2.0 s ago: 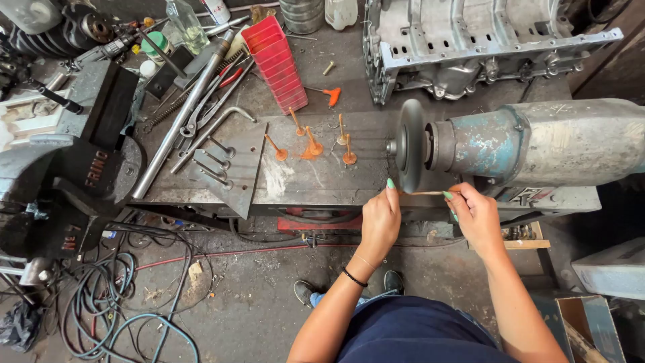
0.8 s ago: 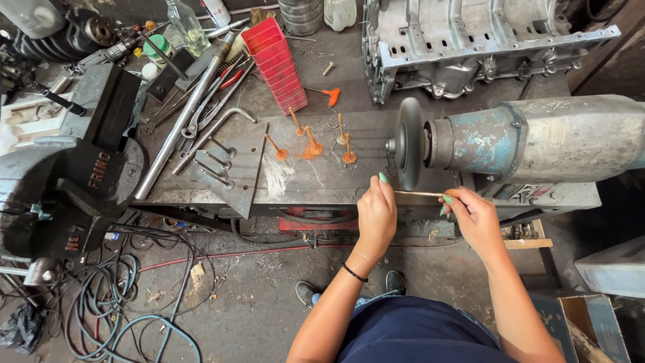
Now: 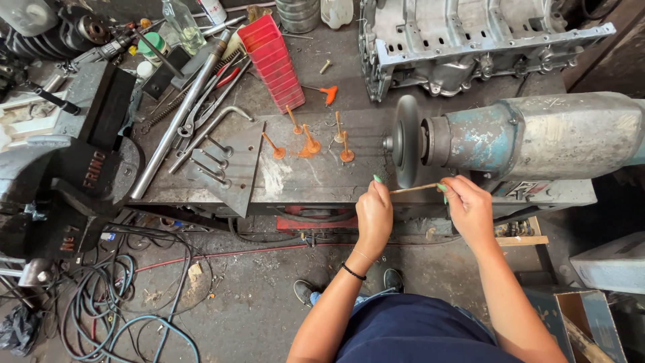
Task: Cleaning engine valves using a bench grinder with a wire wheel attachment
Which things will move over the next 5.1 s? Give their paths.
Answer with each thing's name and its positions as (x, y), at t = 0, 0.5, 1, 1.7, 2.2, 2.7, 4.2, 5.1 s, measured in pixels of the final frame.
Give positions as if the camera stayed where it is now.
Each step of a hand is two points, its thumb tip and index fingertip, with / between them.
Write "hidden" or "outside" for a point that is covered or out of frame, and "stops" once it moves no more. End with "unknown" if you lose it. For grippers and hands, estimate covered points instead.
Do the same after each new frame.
rusty metal engine valve: (416, 189) (408, 190) (408, 197) (414, 191) (407, 191) (404, 190) (411, 208) (415, 198)
left hand: (379, 183)/(382, 193) (369, 186)/(372, 193) (375, 193)/(379, 191) (381, 190)/(381, 185) (373, 189)/(374, 185) (370, 188)/(373, 195) (416, 218)/(424, 213) (420, 203)/(430, 206)
right hand: (444, 183)/(437, 188) (433, 185)/(428, 191) (438, 197)/(432, 196) (443, 190)/(437, 190) (434, 189)/(431, 190) (432, 184)/(438, 191) (413, 229)/(403, 221) (418, 215)/(407, 220)

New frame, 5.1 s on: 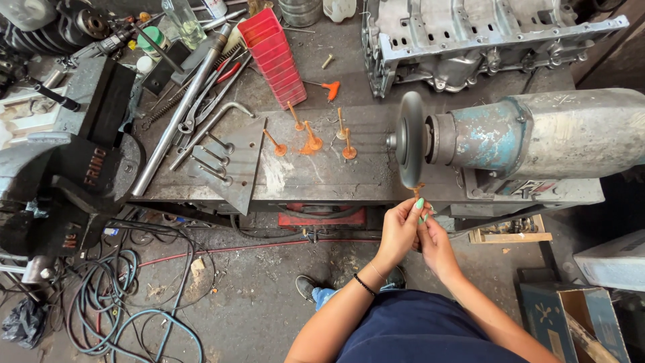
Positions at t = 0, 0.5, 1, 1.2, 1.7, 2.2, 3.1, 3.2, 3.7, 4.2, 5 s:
rusty metal engine valve: (417, 197) (411, 197) (414, 203) (413, 200) (410, 199) (415, 196) (400, 198) (402, 212) (414, 206) (421, 198) (414, 199)
left hand: (422, 203)/(432, 205) (416, 203)/(425, 206) (418, 212)/(425, 207) (416, 208)/(424, 206) (414, 206)/(422, 206) (418, 203)/(426, 205) (404, 205)/(411, 204) (407, 221)/(411, 233) (419, 217)/(426, 210) (426, 211)/(432, 207) (420, 209)/(425, 206)
right hand: (420, 214)/(409, 219) (415, 219)/(407, 228) (413, 231)/(404, 222) (413, 224)/(402, 214) (413, 221)/(403, 213) (414, 221)/(402, 216) (404, 224)/(396, 213) (404, 242)/(396, 231) (414, 230)/(401, 227) (420, 222)/(412, 229) (416, 228)/(406, 235)

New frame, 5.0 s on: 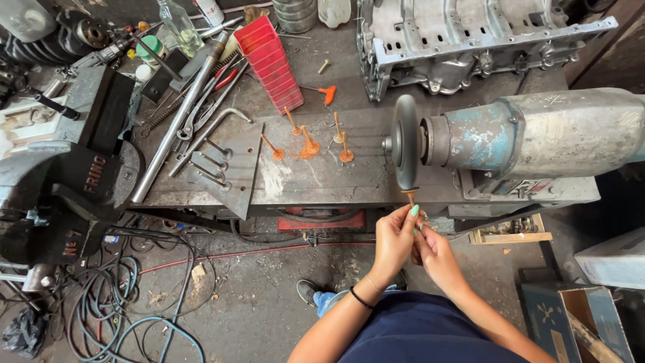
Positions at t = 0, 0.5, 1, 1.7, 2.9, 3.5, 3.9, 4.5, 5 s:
rusty metal engine valve: (411, 201) (408, 201) (411, 199) (405, 201) (416, 201) (420, 192) (432, 199) (409, 202) (399, 196)
left hand: (417, 211)/(422, 208) (412, 210)/(420, 210) (414, 208)/(421, 208) (410, 208)/(417, 224) (432, 203)/(441, 199) (431, 187)/(436, 181) (450, 205)/(456, 198) (397, 220)/(393, 222) (383, 201)/(375, 212)
right hand: (414, 230)/(404, 237) (411, 230)/(405, 240) (414, 228)/(408, 237) (411, 234)/(415, 247) (442, 208)/(436, 206) (458, 198)/(448, 193) (460, 219)/(450, 210) (375, 234)/(386, 230) (365, 208)/(363, 206)

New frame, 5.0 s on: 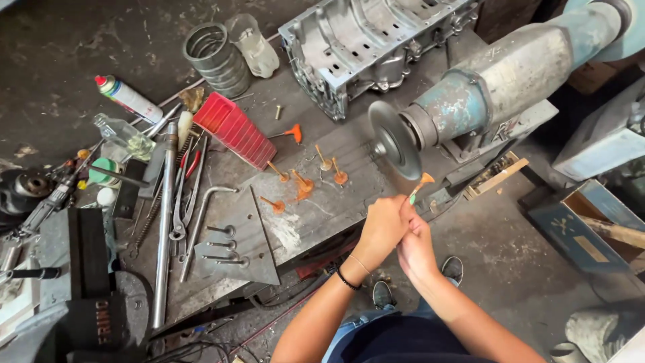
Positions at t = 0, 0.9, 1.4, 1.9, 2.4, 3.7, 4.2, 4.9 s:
left hand: (408, 199)/(404, 213) (407, 194)/(404, 206) (408, 193)/(406, 207) (408, 196)/(412, 205) (410, 202)/(413, 202) (406, 194)/(405, 203) (407, 193)/(407, 202) (408, 202)/(412, 200)

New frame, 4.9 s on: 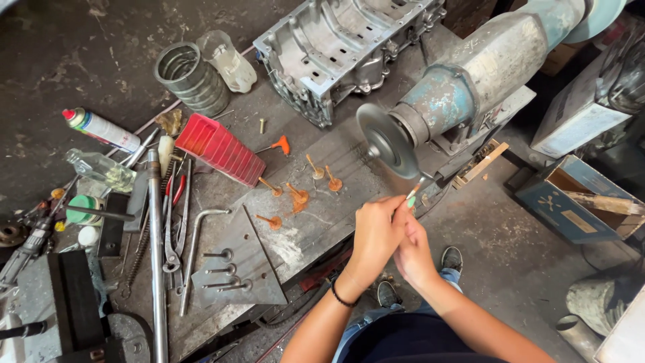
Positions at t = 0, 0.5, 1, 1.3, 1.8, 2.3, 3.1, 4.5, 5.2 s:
rusty metal engine valve: (417, 187) (417, 184) (417, 174) (414, 165) (418, 188) (418, 204) (416, 180) (431, 175) (431, 171)
left hand: (407, 204)/(410, 201) (405, 200)/(404, 200) (408, 191)/(402, 201) (405, 183)/(401, 194) (409, 205)/(404, 215) (422, 213)/(424, 205) (427, 173)/(437, 167) (449, 162)/(444, 159) (449, 164)/(453, 162)
right hand: (393, 227)/(391, 221) (385, 214)/(381, 210) (381, 210)/(376, 208) (379, 201)/(374, 200) (386, 219)/(381, 221) (421, 222)/(422, 229) (446, 175)/(446, 174) (453, 168)/(467, 179) (455, 162)/(444, 162)

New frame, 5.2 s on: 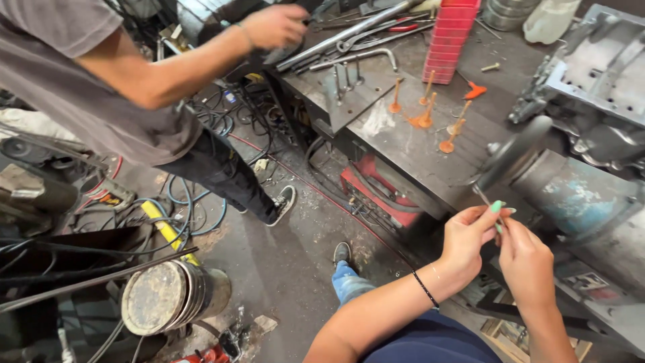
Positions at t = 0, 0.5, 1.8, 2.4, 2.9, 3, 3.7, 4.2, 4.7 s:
rusty metal engine valve: (486, 201) (488, 202) (477, 202) (476, 207) (460, 193) (469, 205) (452, 205) (459, 201) (477, 195)
left hand: (498, 205)/(502, 214) (508, 201)/(507, 204) (495, 203)/(492, 212) (500, 211)/(496, 218) (444, 197)/(457, 203) (441, 206)/(458, 201) (434, 184)/(441, 182) (436, 182)/(436, 179) (453, 180)/(456, 177)
right hand: (505, 231)/(501, 220) (516, 225)/(511, 219) (500, 224)/(492, 229) (501, 230)/(489, 239) (459, 254)/(450, 249) (459, 245)/(447, 239) (460, 234)/(471, 222) (460, 225)/(483, 215) (483, 216)/(487, 224)

